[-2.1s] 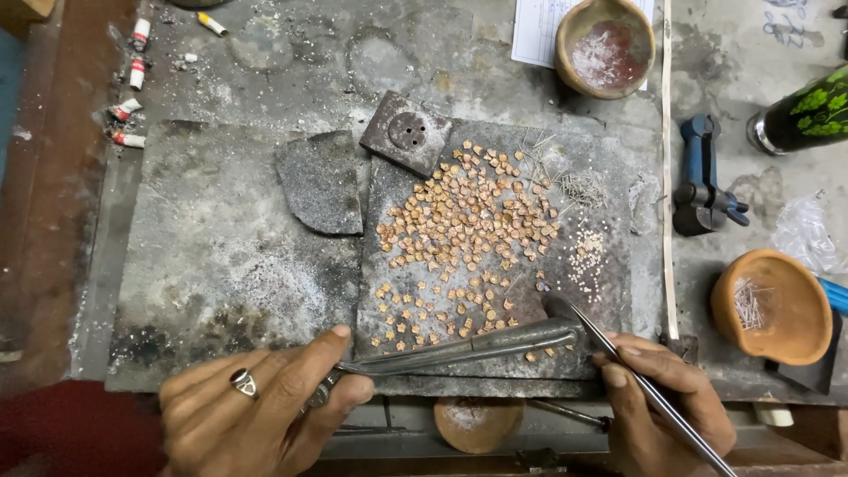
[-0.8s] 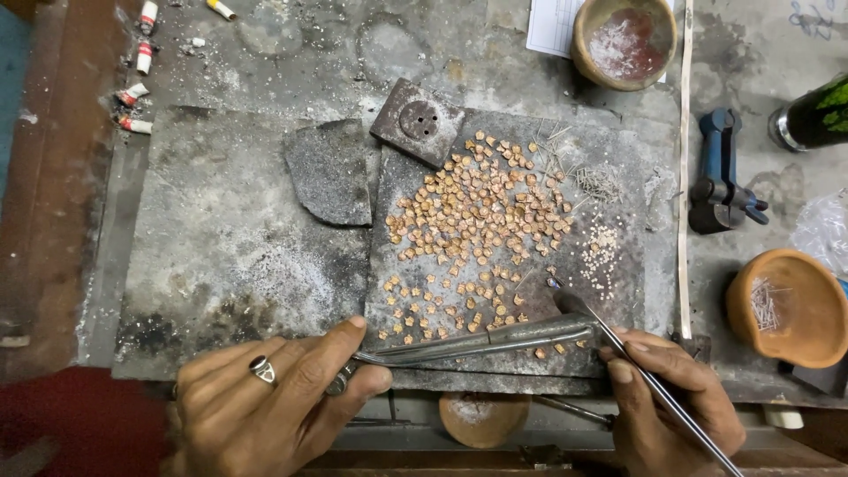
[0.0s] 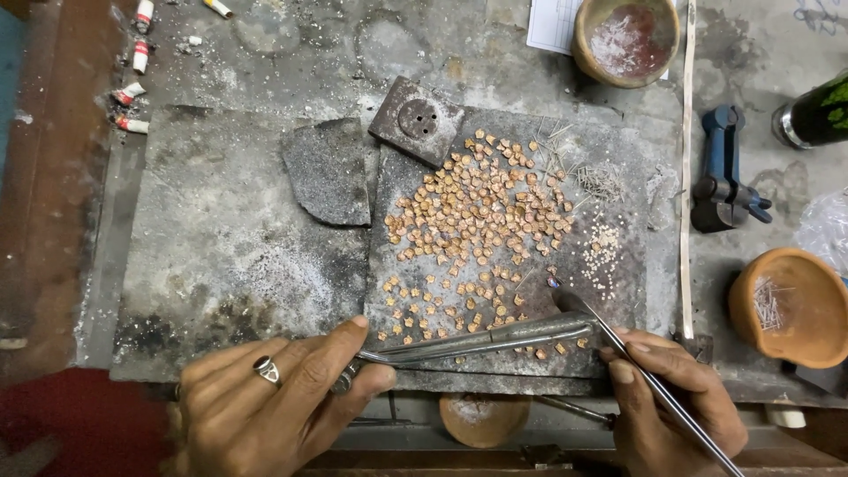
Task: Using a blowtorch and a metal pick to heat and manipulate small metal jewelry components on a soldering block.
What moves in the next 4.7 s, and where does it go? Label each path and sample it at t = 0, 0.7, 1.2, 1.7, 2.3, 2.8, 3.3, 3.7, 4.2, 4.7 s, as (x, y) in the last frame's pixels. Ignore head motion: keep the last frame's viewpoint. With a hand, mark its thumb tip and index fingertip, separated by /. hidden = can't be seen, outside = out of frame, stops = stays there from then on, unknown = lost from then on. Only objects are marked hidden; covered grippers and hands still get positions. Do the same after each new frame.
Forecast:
metal blowtorch: (474, 342) (474, 344) (477, 342) (443, 320) (447, 335) (456, 340) (460, 342) (463, 340) (487, 350) (496, 350)
long metal tweezers: (659, 386) (658, 387) (659, 387) (657, 385) (665, 396) (739, 259) (748, 203) (760, 205) (715, 385) (686, 377)
left hand: (389, 369)/(365, 325) (391, 371)/(365, 325) (393, 367)/(368, 324) (337, 361)/(312, 317) (337, 373)/(313, 324) (343, 377)/(320, 325) (345, 379)/(322, 329) (358, 375)/(333, 328) (396, 382)/(373, 331) (408, 376)/(384, 329)
right hand: (620, 358)/(633, 355) (619, 360)/(633, 354) (618, 359)/(634, 354) (619, 361)/(634, 353) (633, 378)/(655, 362) (689, 254)/(702, 230) (710, 218)/(708, 195) (711, 219)/(705, 203) (677, 365)/(695, 356) (650, 361)/(666, 358)

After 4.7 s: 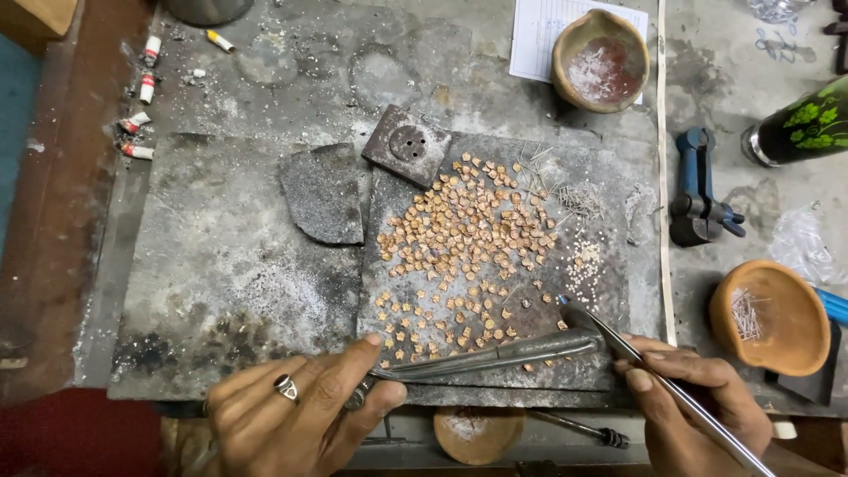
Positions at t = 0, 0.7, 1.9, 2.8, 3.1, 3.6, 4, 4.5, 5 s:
metal blowtorch: (484, 358) (486, 360) (487, 357) (485, 357) (456, 348) (466, 354) stops
long metal tweezers: (669, 386) (673, 390) (671, 385) (671, 387) (663, 393) (657, 390) stops
left hand: (400, 384)/(377, 340) (406, 388)/(382, 342) (407, 388)/(382, 341) (401, 387)/(377, 341) (367, 382)/(344, 336) (380, 386)/(357, 338) (385, 382)/(362, 337) stops
right hand: (635, 370)/(650, 367) (635, 371)/(651, 368) (636, 369)/(652, 366) (636, 371)/(650, 364) (632, 378)/(648, 375) (621, 374)/(638, 368) stops

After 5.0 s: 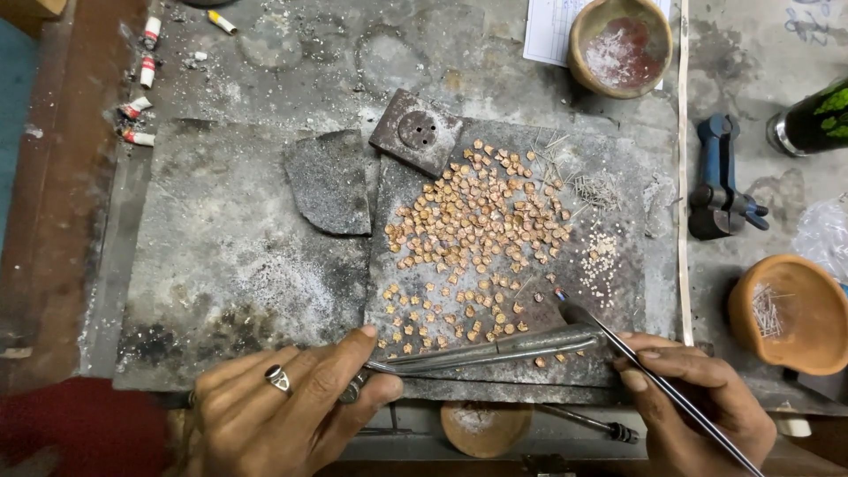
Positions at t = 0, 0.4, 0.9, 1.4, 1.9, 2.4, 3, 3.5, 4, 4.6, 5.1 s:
metal blowtorch: (482, 352) (481, 351) (477, 349) (444, 332) (440, 329) (451, 340) (455, 340) (485, 357) (491, 360) (495, 368) (496, 368)
long metal tweezers: (666, 388) (665, 388) (666, 389) (666, 392) (664, 390) (743, 324) (735, 321) (722, 399) (688, 395) stops
left hand: (399, 382)/(372, 336) (398, 382)/(374, 336) (390, 378)/(366, 333) (341, 373)/(317, 327) (335, 366)/(311, 321) (346, 377)/(323, 330) (356, 379)/(332, 331) (385, 386)/(366, 338) (399, 388)/(378, 337) (406, 390)/(384, 343) (406, 394)/(387, 344)
right hand: (629, 373)/(647, 367) (628, 371)/(646, 366) (627, 373)/(646, 365) (627, 377)/(643, 371) (627, 389)/(648, 371) (680, 282)/(699, 277) (671, 270)/(688, 261) (700, 390)/(711, 385) (653, 385)/(666, 373) (659, 387)/(668, 374) (661, 392)/(669, 377)

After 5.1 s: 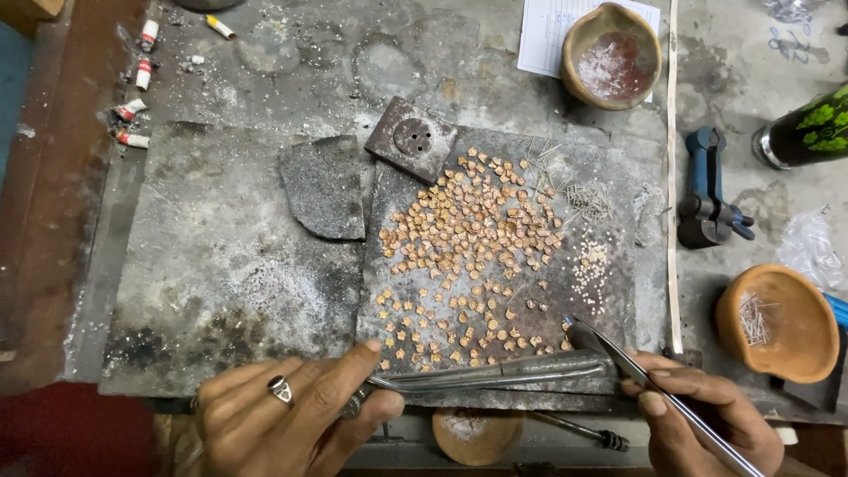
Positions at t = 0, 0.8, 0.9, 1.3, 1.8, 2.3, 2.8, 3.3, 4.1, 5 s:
metal blowtorch: (488, 375) (487, 377) (486, 377) (489, 384) (491, 381) (490, 383) (476, 360) (462, 342) (472, 349) (473, 348)
long metal tweezers: (678, 404) (678, 406) (678, 405) (675, 405) (676, 406) (676, 406) (675, 399) (653, 387) (646, 387) (646, 385)
left hand: (398, 401)/(380, 350) (396, 402)/(378, 350) (396, 403)/(376, 352) (399, 408)/(378, 355) (401, 405)/(380, 355) (401, 408)/(380, 356) (380, 393)/(359, 341) (376, 372)/(353, 332) (387, 378)/(363, 337) (387, 378)/(363, 334)
right hand: (651, 400)/(659, 385) (650, 400)/(659, 386) (649, 401)/(658, 387) (648, 402)/(657, 385) (651, 405)/(661, 384) (652, 405)/(661, 385) (653, 390)/(661, 376) (621, 368)/(635, 361) (610, 366)/(625, 359) (610, 365)/(625, 358)

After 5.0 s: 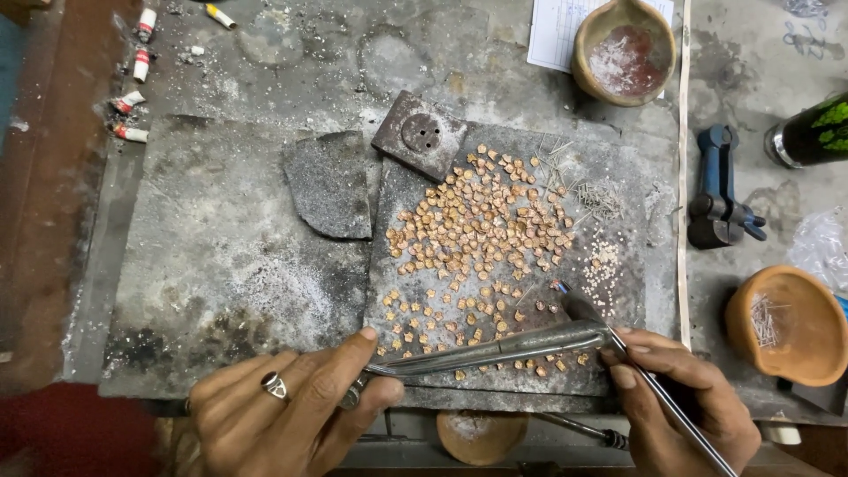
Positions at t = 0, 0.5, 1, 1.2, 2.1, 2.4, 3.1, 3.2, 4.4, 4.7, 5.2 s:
metal blowtorch: (486, 352) (485, 352) (444, 342) (445, 345) (456, 350) (459, 357) (502, 377) (504, 380) (462, 354) stops
long metal tweezers: (657, 388) (657, 389) (653, 393) (702, 381) (741, 328) (756, 381) (699, 406) (697, 403) (724, 387) (700, 385) (665, 403)
left hand: (397, 383)/(372, 337) (394, 383)/(369, 337) (333, 380)/(311, 330) (330, 384)/(309, 333) (343, 388)/(320, 337) (346, 399)/(323, 340) (408, 404)/(385, 354) (411, 407)/(390, 357) (341, 391)/(325, 342) (336, 392)/(319, 343) (348, 389)/(329, 342)
right hand: (620, 368)/(635, 361) (617, 366)/(634, 356) (613, 375)/(633, 356) (669, 358)/(684, 342) (681, 289)/(694, 278) (731, 374)/(726, 355) (666, 393)/(677, 381) (663, 388)/(673, 380) (695, 356)/(704, 360) (666, 355)/(673, 350) (642, 387)/(661, 378)

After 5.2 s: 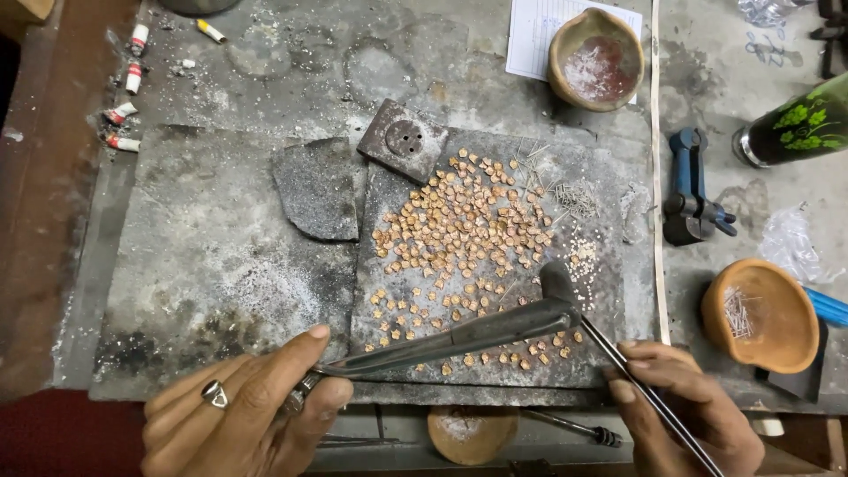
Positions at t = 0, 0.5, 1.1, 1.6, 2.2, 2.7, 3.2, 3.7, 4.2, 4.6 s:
metal blowtorch: (445, 343) (448, 344) (451, 343) (451, 342) (470, 358) (479, 358) (477, 357) (476, 356) (481, 357) (486, 356)
long metal tweezers: (645, 392) (641, 381) (654, 376) (652, 383) (677, 389) (659, 399) (656, 397) (656, 393) (647, 393) (647, 392)
left hand: (337, 380)/(318, 336) (342, 381)/(323, 335) (350, 379)/(327, 332) (355, 380)/(331, 333) (378, 390)/(356, 340) (391, 387)/(369, 341) (390, 386)/(368, 342) (389, 386)/(369, 338) (397, 385)/(375, 341) (401, 384)/(382, 343)
right hand: (623, 378)/(641, 369) (622, 378)/(639, 374) (617, 354)/(631, 342) (611, 351)/(620, 343) (664, 378)/(674, 370) (631, 382)/(642, 377) (630, 381)/(642, 373) (627, 375)/(643, 370) (617, 374)/(633, 366) (618, 375)/(634, 368)

